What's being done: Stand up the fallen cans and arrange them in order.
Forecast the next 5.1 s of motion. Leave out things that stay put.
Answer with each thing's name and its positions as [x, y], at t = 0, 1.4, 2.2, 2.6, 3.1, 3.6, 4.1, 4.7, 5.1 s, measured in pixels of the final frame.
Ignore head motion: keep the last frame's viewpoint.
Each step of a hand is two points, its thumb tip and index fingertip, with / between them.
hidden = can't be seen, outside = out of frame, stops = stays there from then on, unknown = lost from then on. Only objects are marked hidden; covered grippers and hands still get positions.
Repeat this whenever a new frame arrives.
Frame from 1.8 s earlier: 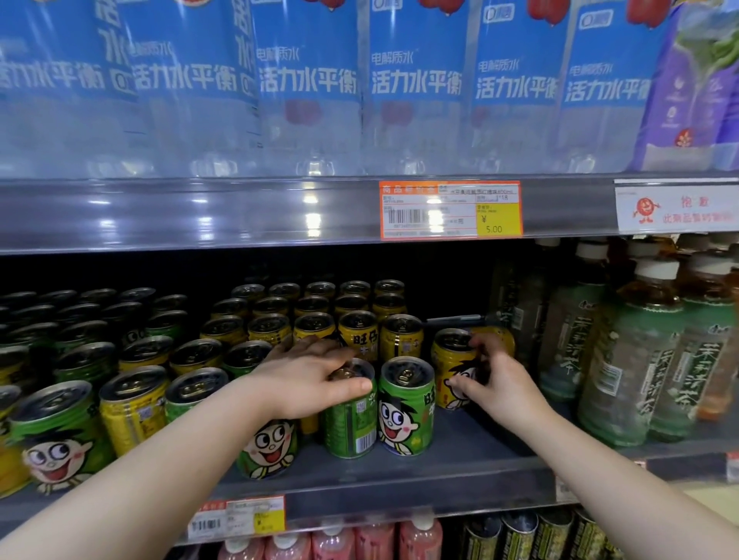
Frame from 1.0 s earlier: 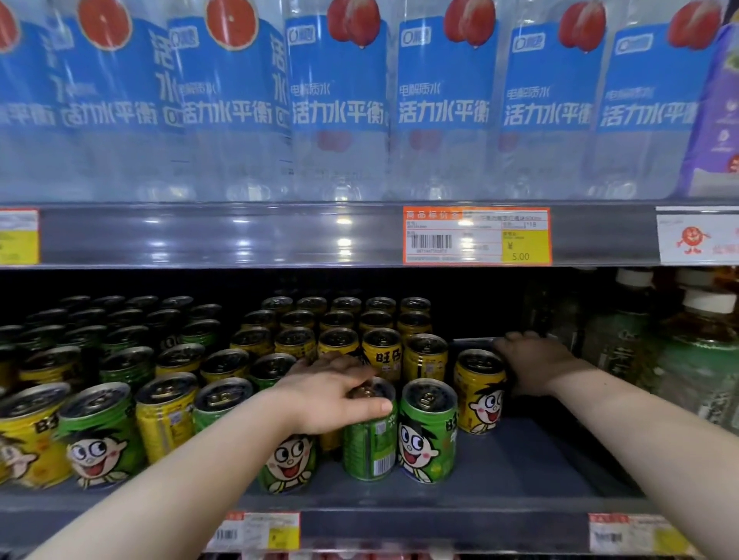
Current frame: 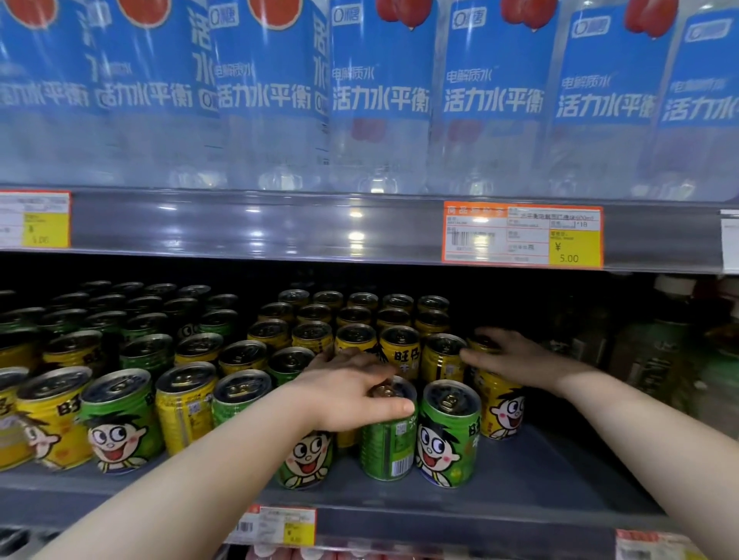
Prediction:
yellow cartoon can: hidden outside outside outside [34, 332] [487, 389] [523, 444] [508, 456] [508, 456]
yellow cartoon can: [58, 418] [58, 418] [58, 418] [54, 420] [114, 344] [566, 383] [576, 447] stops
green cartoon can: [388, 431] [388, 431] [388, 431] [388, 431] [388, 431] [388, 431] [388, 431] [393, 415] [218, 343]
green cartoon can: [448, 433] [448, 433] [448, 433] [448, 433] [448, 433] [448, 433] [448, 433] [449, 417] [305, 349]
left hand: [411, 404]/[401, 366] [284, 404]/[266, 376] [59, 434]/[64, 350] [26, 420]/[26, 344] [84, 346]/[46, 256] [516, 410]/[483, 290] [540, 445]/[512, 381] [419, 425]/[400, 338] [254, 352]/[195, 253]
right hand: [459, 351]/[470, 330] [404, 452]/[398, 382] [75, 431]/[121, 348] [3, 431]/[71, 361] [76, 349]/[125, 259] [527, 402]/[540, 317] [557, 443]/[554, 372] [429, 437]/[427, 353] [283, 377]/[289, 271]

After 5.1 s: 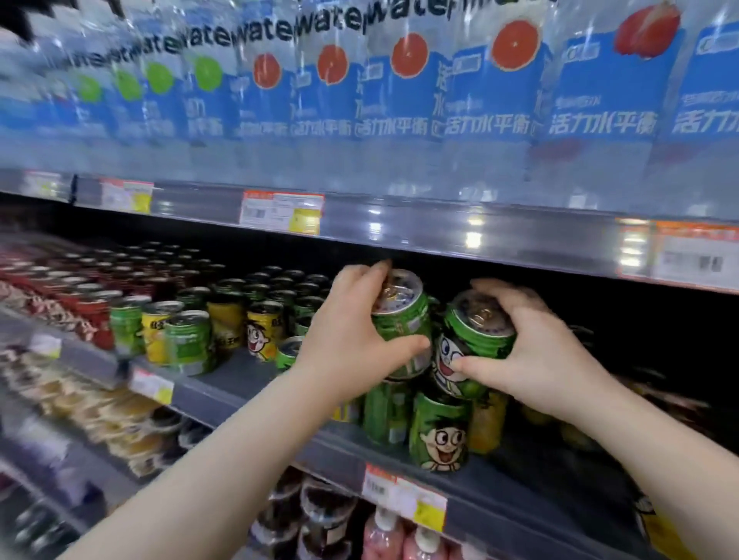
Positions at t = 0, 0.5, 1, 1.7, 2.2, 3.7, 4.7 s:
green cartoon can: [401, 324] [187, 316] [231, 350] stops
green cartoon can: [471, 344] [244, 307] [263, 355] stops
yellow cartoon can: [226, 320] [226, 320] [226, 320] [221, 308] [236, 271] [551, 430] [514, 408]
yellow cartoon can: [266, 329] [266, 329] [266, 329] [259, 312] [246, 269] [598, 438] [564, 401]
yellow cartoon can: [346, 408] [346, 408] [346, 408] [346, 408] [346, 408] [346, 408] [347, 327]
left hand: [427, 337]/[389, 250] [202, 330]/[203, 264] [243, 355]/[250, 307] [240, 319]/[244, 297] [255, 262]/[257, 238] [568, 437]/[548, 397] [367, 343]/[357, 282]
right hand: [448, 365]/[460, 274] [230, 316]/[261, 258] [241, 359]/[269, 310] [258, 323]/[276, 301] [251, 272]/[270, 246] [588, 417]/[578, 373] [381, 394]/[394, 351]

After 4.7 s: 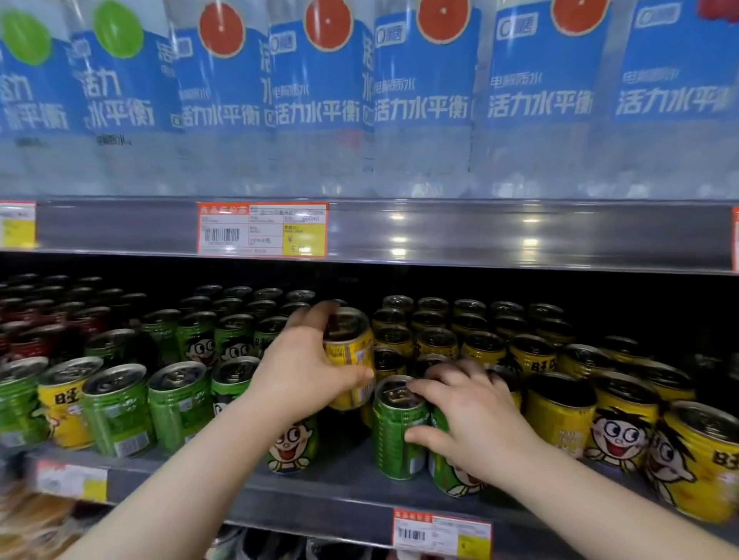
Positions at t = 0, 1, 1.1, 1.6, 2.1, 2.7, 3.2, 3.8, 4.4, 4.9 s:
yellow cartoon can: [349, 358] [614, 410] [635, 420] [610, 457] [584, 463] stops
green cartoon can: [400, 427] hidden hidden hidden [397, 419] [244, 323] [187, 321] [184, 333] hidden hidden
green cartoon can: [455, 456] [455, 456] [455, 456] [462, 441] [439, 440] [319, 374] [200, 312] [197, 337] hidden hidden
yellow cartoon can: [73, 402] [73, 402] [73, 402] [73, 402] [73, 402] [73, 402] [73, 402] [73, 402] [75, 402] [133, 317]
left hand: [372, 370]/[342, 298] [489, 448]/[464, 365] [485, 447]/[455, 363] [474, 445]/[447, 362] [416, 435]/[398, 374] [266, 324]/[230, 281] [196, 321]/[171, 287] [193, 358]/[197, 333] [87, 412]/[109, 343] [146, 326]/[148, 276]
right hand: [399, 428]/[398, 371] [571, 445]/[605, 350] [591, 458]/[628, 356] [577, 474]/[611, 380] [413, 453]/[433, 366] [324, 390]/[347, 304] [214, 322]/[242, 263] [209, 374]/[224, 336] [86, 384]/[121, 365] [303, 367]/[323, 339]

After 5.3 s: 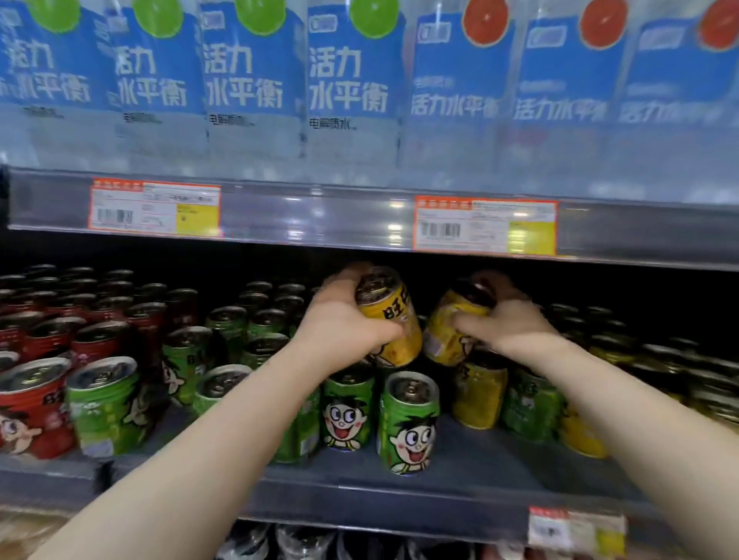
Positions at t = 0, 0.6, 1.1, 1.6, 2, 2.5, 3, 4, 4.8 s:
yellow cartoon can: [389, 318] [576, 432] [589, 447] [587, 452] [587, 452] [587, 452] hidden hidden hidden
yellow cartoon can: [456, 323] [662, 434] [663, 460] [663, 460] [663, 460] hidden hidden hidden hidden
green cartoon can: [532, 402] [532, 402] [532, 402] [534, 389] [470, 339] [418, 358] hidden hidden hidden
green cartoon can: [107, 406] [107, 406] [107, 406] [107, 406] [107, 406] [107, 406] [149, 391] [174, 416] [172, 415]
green cartoon can: [224, 393] [224, 393] [224, 393] [224, 393] [224, 393] [224, 393] [224, 393] [227, 417] [220, 419]
left hand: [404, 324]/[378, 271] [625, 454]/[583, 359] [634, 445]/[597, 373] [453, 409]/[421, 354] [456, 412]/[417, 358] [320, 404]/[298, 387] [177, 367]/[170, 359] [166, 421]/[193, 350] [186, 415]/[221, 356]
right hand: [449, 316]/[459, 283] [649, 430]/[628, 362] [614, 382]/[577, 352] [523, 381]/[518, 339] [457, 331]/[456, 293] [420, 375]/[408, 346] [234, 399]/[239, 346] [208, 424]/[201, 357] [177, 405]/[211, 357]

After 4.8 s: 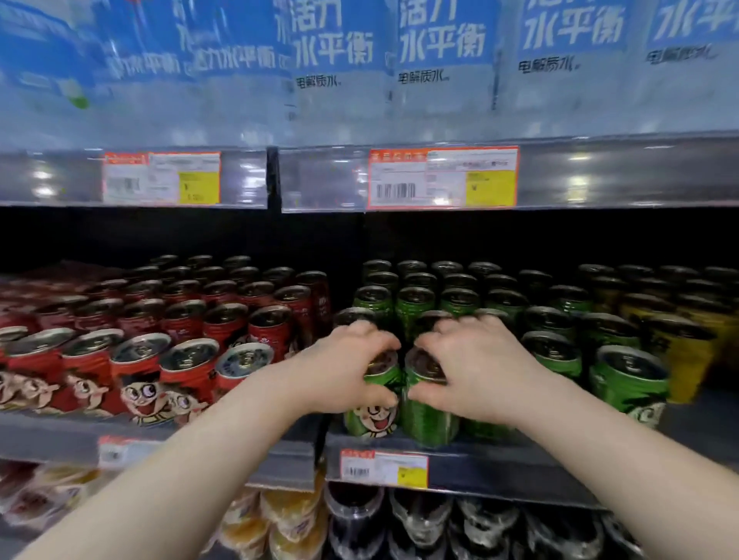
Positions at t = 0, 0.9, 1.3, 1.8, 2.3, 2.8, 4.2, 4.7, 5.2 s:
green cartoon can: [491, 421] [491, 421] [492, 388] [486, 399] stops
green cartoon can: [629, 387] [629, 387] [629, 387] [629, 387] [629, 387] [629, 387] [631, 403] stops
green cartoon can: [373, 395] [367, 396] [365, 416] [365, 416] [365, 416] [365, 416] [374, 391] [381, 390] [381, 390]
green cartoon can: [354, 320] [354, 320] [354, 320] [354, 320] [354, 320] [354, 320] [354, 320] [359, 321] [373, 323]
left hand: [399, 395]/[407, 335] [393, 398]/[402, 320] [429, 406]/[424, 315] [449, 402]/[447, 324] [449, 402]/[447, 324] [463, 399]/[448, 316] [400, 338]/[392, 332] [386, 336]/[364, 303] [398, 334]/[385, 298]
right hand: [399, 385]/[403, 337] [412, 391]/[398, 332] [469, 362]/[443, 311] [479, 395]/[460, 334] [455, 386]/[461, 332] [510, 325]/[509, 310] [615, 408]/[586, 344] [443, 346]/[418, 296] [437, 320]/[425, 286]

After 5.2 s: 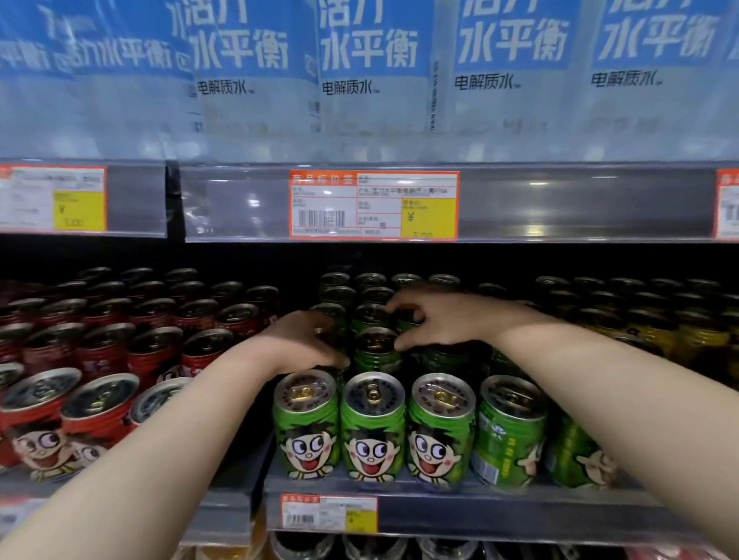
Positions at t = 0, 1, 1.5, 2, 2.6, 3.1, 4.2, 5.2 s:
green cartoon can: [581, 448] [581, 448] [581, 448] [581, 448] [581, 448] [581, 448] [581, 448] [587, 435]
green cartoon can: [569, 361] [569, 361] [569, 357] [541, 360] stops
left hand: [349, 359]/[338, 318] [430, 359]/[422, 320] [425, 355]/[420, 320] [424, 354]/[420, 320] [424, 356]/[419, 322] [397, 310]/[402, 305] [419, 435]/[410, 337] [471, 452]/[487, 352]
right hand: [390, 344]/[380, 305] [493, 369]/[482, 329] [543, 364]/[537, 323] [518, 351]/[512, 319] [501, 328]/[503, 305] [452, 355]/[438, 337] [484, 451]/[435, 353] [596, 443]/[539, 364]

